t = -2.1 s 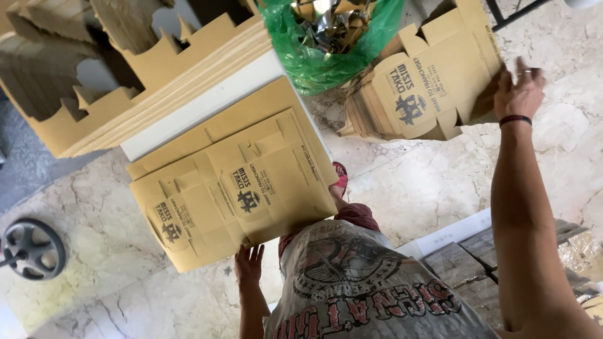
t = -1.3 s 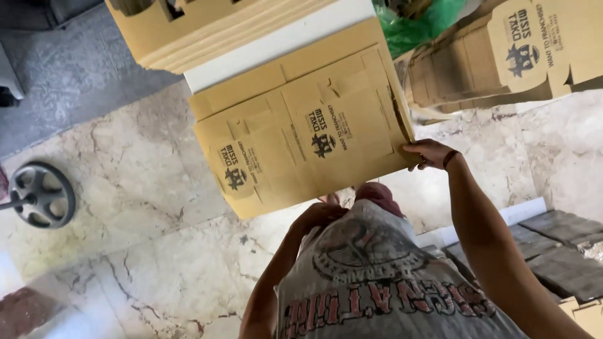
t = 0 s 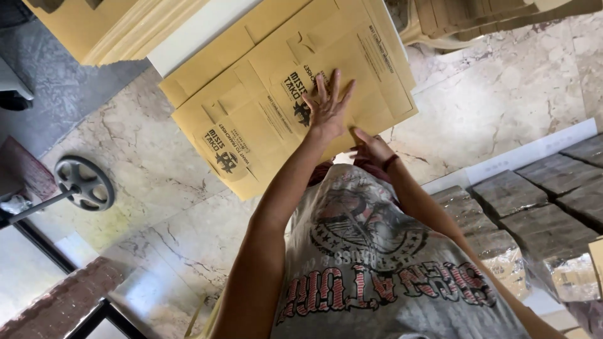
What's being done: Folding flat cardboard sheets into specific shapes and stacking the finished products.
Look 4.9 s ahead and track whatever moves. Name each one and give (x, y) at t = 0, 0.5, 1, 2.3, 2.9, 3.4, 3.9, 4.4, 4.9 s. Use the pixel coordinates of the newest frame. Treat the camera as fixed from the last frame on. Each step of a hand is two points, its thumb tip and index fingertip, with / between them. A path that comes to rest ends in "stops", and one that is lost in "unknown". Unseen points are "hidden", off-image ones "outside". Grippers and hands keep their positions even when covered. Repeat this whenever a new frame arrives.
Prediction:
printed cardboard box blank: (334, 68) (340, 80) (327, 59) (336, 69) (338, 61) (460, 58) outside outside outside
die-cut cardboard sheet frame: (294, 96) (295, 103) (288, 94) (296, 98) (288, 97) (289, 102) (280, 100) (270, 102) (270, 102)
printed cardboard box blanks: (240, 130) (237, 141) (237, 132) (244, 139) (242, 140) (235, 146) (236, 141) stops
left hand: (340, 128)/(351, 82) (323, 115)/(350, 82) (311, 105)/(349, 93) (374, 130)/(382, 94) (373, 134)/(369, 95) (375, 125)/(373, 82) (373, 95)/(357, 87) (473, 8)/outside outside
right hand: (353, 127)/(352, 135) (343, 126)/(357, 147) (338, 112)/(340, 115) (438, 91)/(426, 98) (401, 74)/(400, 79) (511, 69)/(504, 74) outside outside outside

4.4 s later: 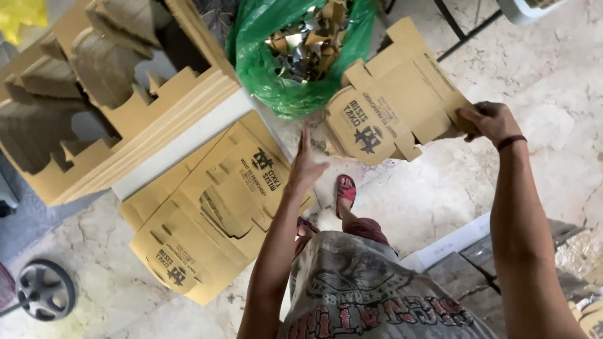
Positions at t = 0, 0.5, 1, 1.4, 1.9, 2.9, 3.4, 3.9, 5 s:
printed cardboard box blank: (398, 99) (403, 90) (382, 110) (382, 110) (382, 110) (382, 110) (382, 110) (382, 110) hidden
printed cardboard box blanks: (184, 247) (184, 247) (184, 247) hidden hidden hidden hidden hidden (158, 263)
left hand: (328, 164)/(304, 127) (327, 112)/(330, 88) (278, 192)/(272, 173) (242, 239)/(249, 234) (299, 274)/(312, 269) unknown
right hand: (459, 110)/(464, 118) (447, 129)/(462, 107) (423, 241)/(435, 238) outside outside outside outside outside (266, 246)/(274, 243)

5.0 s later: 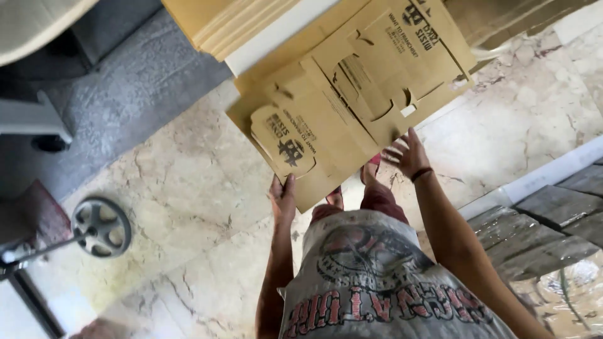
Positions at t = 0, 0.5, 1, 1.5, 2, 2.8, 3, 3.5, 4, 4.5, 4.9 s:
die-cut cardboard sheet frame: (349, 99) (355, 81) (359, 73) (363, 84) (360, 88) (356, 85) (357, 87) (348, 95) (347, 97) (351, 90) (347, 89)
printed cardboard box blanks: (303, 127) (304, 110) (308, 97) (313, 109) (316, 114) (312, 112) (316, 115) (311, 121) (318, 116) (310, 111) (306, 111)
left hand: (296, 171)/(288, 162) (290, 155)/(274, 154) (335, 119)/(304, 105) (367, 113)/(330, 91) (367, 125)/(341, 88) (340, 130)/(341, 94) (344, 131)/(337, 92) (346, 128)/(340, 92) (323, 151)/(332, 113) (311, 136)/(337, 114) (317, 141)/(338, 121)
right hand: (408, 126)/(399, 135) (397, 115)/(391, 118) (385, 107)/(388, 108) (392, 112)/(390, 112) (363, 138)/(372, 140) (353, 142)/(369, 155) (352, 138)/(359, 151) (356, 138)/(371, 144) (333, 152)/(341, 168) (331, 141)/(334, 153) (332, 140)/(334, 145)

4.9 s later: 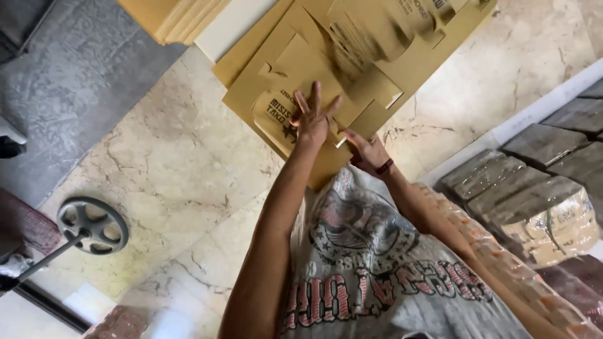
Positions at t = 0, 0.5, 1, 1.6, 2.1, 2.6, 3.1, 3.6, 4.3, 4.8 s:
die-cut cardboard sheet frame: (349, 66) (360, 49) (351, 50) (358, 52) (387, 47) outside outside outside outside outside
printed cardboard box blanks: (306, 99) (315, 93) (310, 101) (315, 104) (323, 95) (327, 75) (347, 52) (318, 22) (349, 49) (346, 71)
left hand: (319, 127)/(340, 104) (304, 130)/(279, 119) (299, 148)/(284, 157) (295, 152)/(281, 150) (299, 151)/(289, 152) (270, 86)/(241, 74) (306, 90)/(291, 84) (298, 87)/(273, 76) (309, 65)/(284, 49) outside
right hand: (342, 132)/(341, 134) (380, 138)/(379, 134) outside outside outside outside outside outside outside outside

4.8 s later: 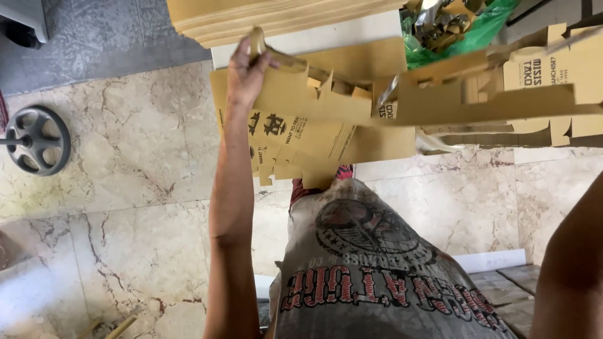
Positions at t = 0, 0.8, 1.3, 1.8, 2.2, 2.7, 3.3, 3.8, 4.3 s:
die-cut cardboard sheet frame: (415, 89) (356, 117) outside outside outside outside outside stops
printed cardboard box blanks: (306, 139) (306, 139) (306, 139) (306, 139) (306, 139) (306, 139) (300, 136) (289, 137) (288, 145)
left hand: (267, 54)/(259, 29) (245, 138)/(235, 122) outside outside outside (198, 17)/outside (255, 139)/(229, 127) (264, 131)/(254, 91) (260, 124)/(254, 100)
right hand: (581, 82)/(586, 80) (495, 129)/(498, 139) unknown

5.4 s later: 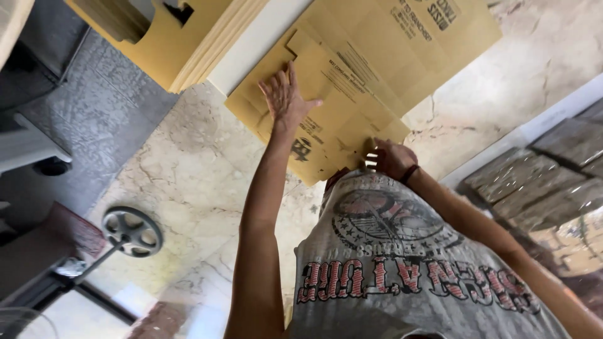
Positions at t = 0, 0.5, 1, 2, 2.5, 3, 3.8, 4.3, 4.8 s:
printed cardboard box blanks: (334, 118) (342, 128) (337, 131) outside outside outside outside hidden hidden
flat printed cardboard sheet: (367, 61) (367, 61) (367, 61) (367, 61) (367, 61) (367, 61) (367, 61) (349, 63) (349, 64)
left hand: (323, 104)/(289, 65) (312, 115)/(304, 90) (296, 123)/(290, 108) outside outside outside outside (269, 116)/(245, 114) (239, 107)/(233, 98)
right hand: (372, 139)/(367, 150) (362, 156)/(361, 157) (365, 150)/(369, 158) outside outside outside outside (477, 30)/(479, 24) (481, 27)/(488, 23)

